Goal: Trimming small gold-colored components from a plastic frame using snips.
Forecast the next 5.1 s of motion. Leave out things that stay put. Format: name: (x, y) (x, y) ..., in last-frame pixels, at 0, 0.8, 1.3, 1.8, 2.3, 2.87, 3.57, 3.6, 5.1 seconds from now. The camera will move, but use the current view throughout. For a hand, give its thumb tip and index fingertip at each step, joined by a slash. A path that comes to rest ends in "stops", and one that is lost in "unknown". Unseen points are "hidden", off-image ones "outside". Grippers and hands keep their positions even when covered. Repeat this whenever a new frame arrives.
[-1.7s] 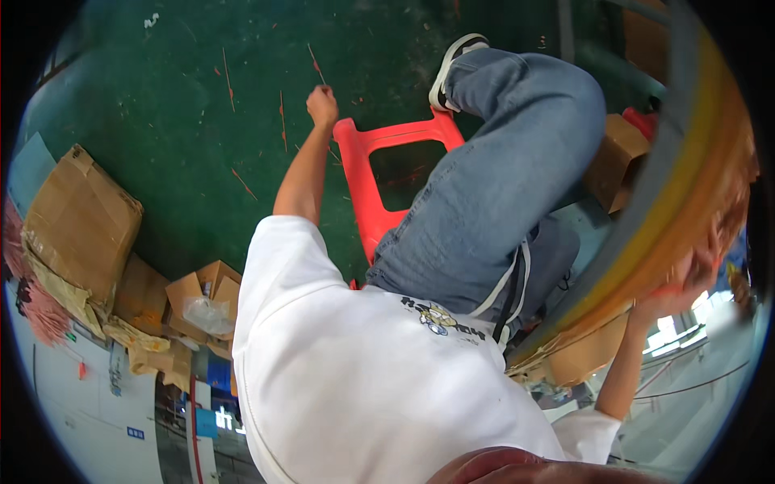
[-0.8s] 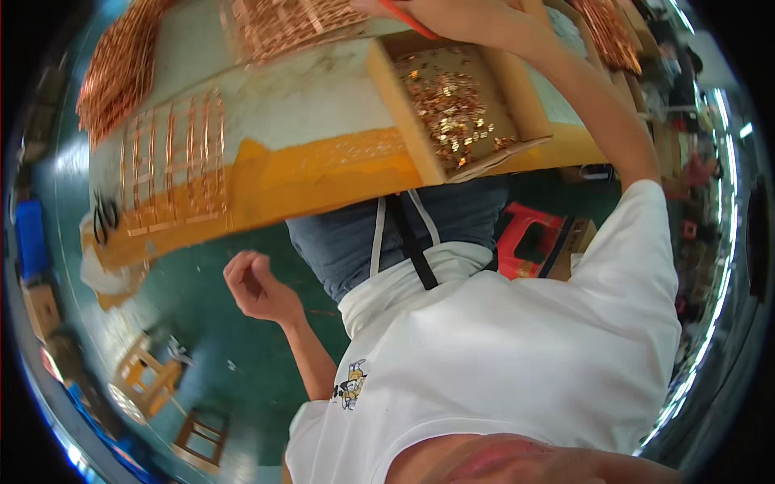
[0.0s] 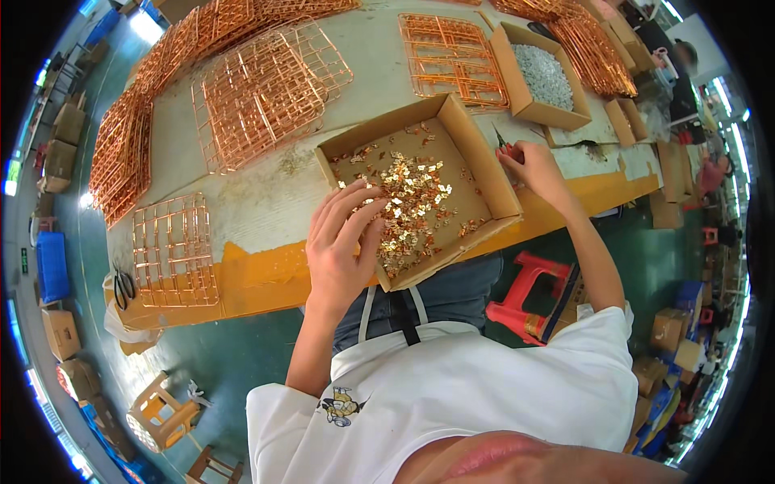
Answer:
left hand: (377, 218)/(382, 206) (699, 408)/(707, 419) unknown
right hand: (498, 156)/(513, 161) (498, 156)/(508, 151) (488, 153)/(500, 152) (486, 156)/(495, 152) (488, 159)/(498, 158) (495, 157)/(505, 156) (493, 151)/(502, 151) (493, 150)/(502, 150) (478, 104)/(480, 89)

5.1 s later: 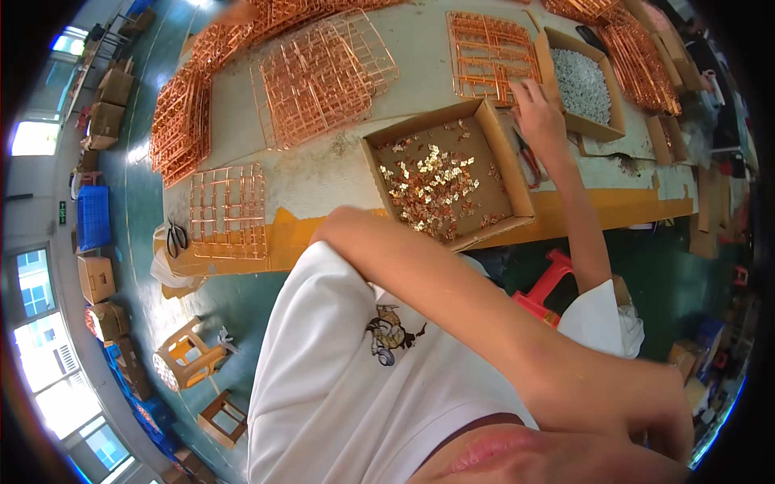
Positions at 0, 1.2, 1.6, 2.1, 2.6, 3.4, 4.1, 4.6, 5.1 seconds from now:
red-handled snips: (527, 155) (527, 155) (527, 155) (527, 155) (527, 155) (527, 156) (538, 156) (523, 179) (511, 181)
copper-gold plastic frame with small components: (493, 57) (520, 55) (507, 108) (487, 140) (491, 161) (389, 160) (378, 164) (377, 167) (390, 169)

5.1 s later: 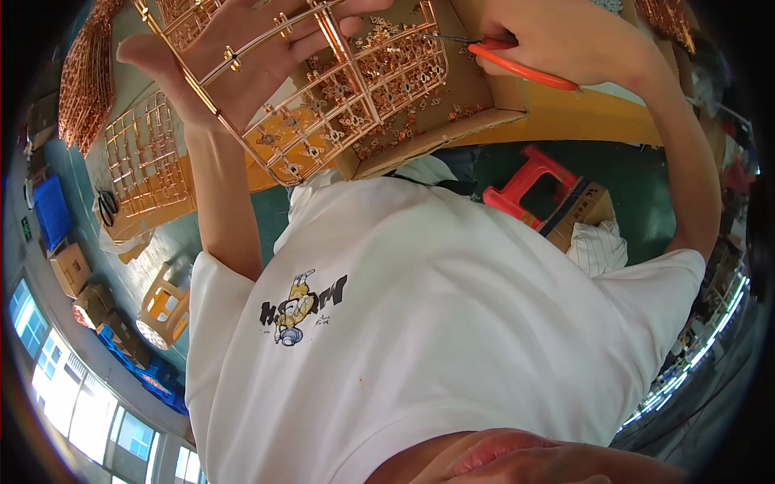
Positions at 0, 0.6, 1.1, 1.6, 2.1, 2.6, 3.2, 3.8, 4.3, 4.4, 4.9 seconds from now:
red-handled snips: (503, 57) (502, 56) (496, 57) (503, 61) (495, 63) (493, 63) stops
copper-gold plastic frame with small components: (309, 42) (326, 44) (332, 43) (339, 38) (330, 46) stops
left hand: (100, 27)/outside (118, 2)/outside (151, 7)/outside outside (142, 37)/outside (142, 42)/outside (132, 34)/outside (135, 35)/outside (145, 16)/outside (135, 36)/outside (159, 19)/outside
right hand: (476, 64)/(526, 63) (485, 67)/(516, 61) (506, 53)/(522, 48) (508, 64)/(531, 52) (492, 64)/(516, 47) (494, 66)/(517, 49) (492, 67)/(514, 50) (493, 65)/(515, 50) (492, 62)/(514, 46) (492, 60)/(512, 44) (491, 62)/(510, 50)

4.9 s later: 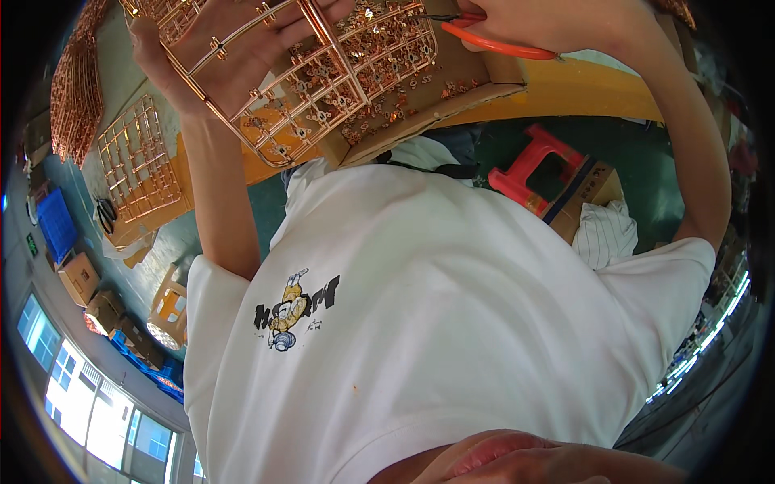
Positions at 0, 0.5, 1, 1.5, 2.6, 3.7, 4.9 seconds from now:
red-handled snips: (480, 33) (478, 32) (479, 36) (480, 39) (471, 46) (463, 54) (469, 50)
left hand: (125, 27)/outside (114, 45)/outside (111, 36)/outside (130, 27)/outside outside (147, 8)/outside (149, 14)/outside
right hand: (483, 32)/(503, 19) (486, 27)/(506, 17) (483, 34)/(501, 21) (489, 39)/(510, 28) (483, 42)/(496, 33) (472, 45)/(496, 28) (481, 46)/(495, 36)

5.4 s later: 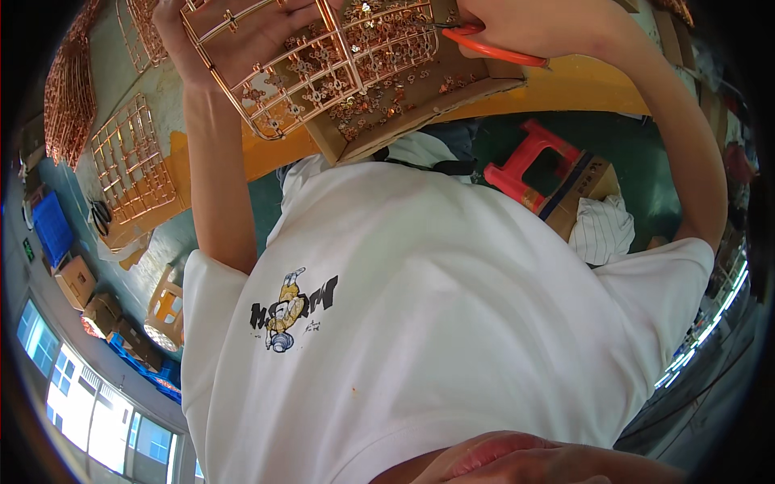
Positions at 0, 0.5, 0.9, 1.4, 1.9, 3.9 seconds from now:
red-handled snips: (477, 41) (499, 37) (552, 18) (564, 24) (574, 29) outside
copper-gold plastic frame with small components: (312, 17) (343, 7) outside outside outside outside
right hand: (486, 39)/(501, 32) (506, 36)/(521, 30) (541, 17)/(574, 25) (546, 21)/(581, 30) (563, 37)/(587, 44) outside

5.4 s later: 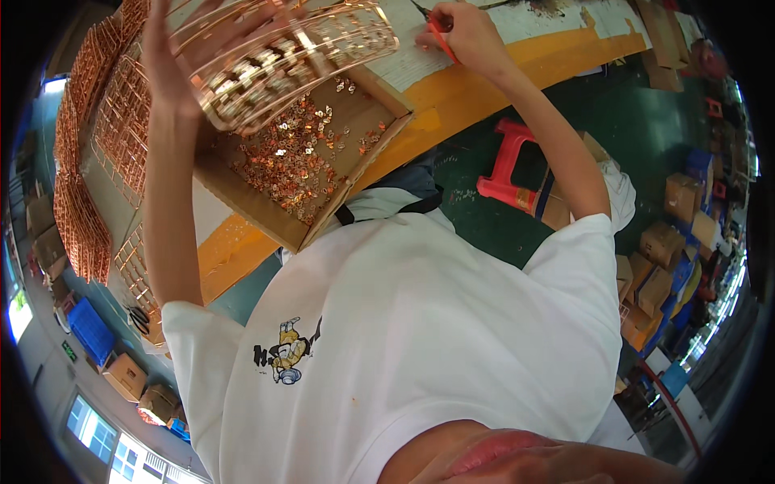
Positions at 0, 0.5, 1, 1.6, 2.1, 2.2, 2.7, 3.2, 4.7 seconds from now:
red-handled snips: (438, 30) (454, 42) (444, 50) (424, 38) (465, 67) (461, 66) (457, 56) (454, 53) (379, 16)
copper-gold plastic frame with small components: (276, 42) (160, 197) (172, 208) (180, 208) (184, 202) (183, 204) (185, 208) (186, 211) (178, 191)
left hand: outside (84, 276)/(104, 147) (105, 290)/(111, 169) (118, 303)/(114, 183) (119, 299)/(116, 178) (121, 302)/(116, 180) (131, 312)/(120, 196) (134, 312)/(121, 198) (125, 284)/(141, 201)
right hand: (420, 36)/(435, 36) (436, 46)/(448, 35) (428, 71)/(451, 66) (418, 44)/(428, 38) (465, 59)/(479, 50) (462, 58)/(473, 48) (457, 40)/(461, 34) (453, 39)/(457, 32) (366, 6)/outside

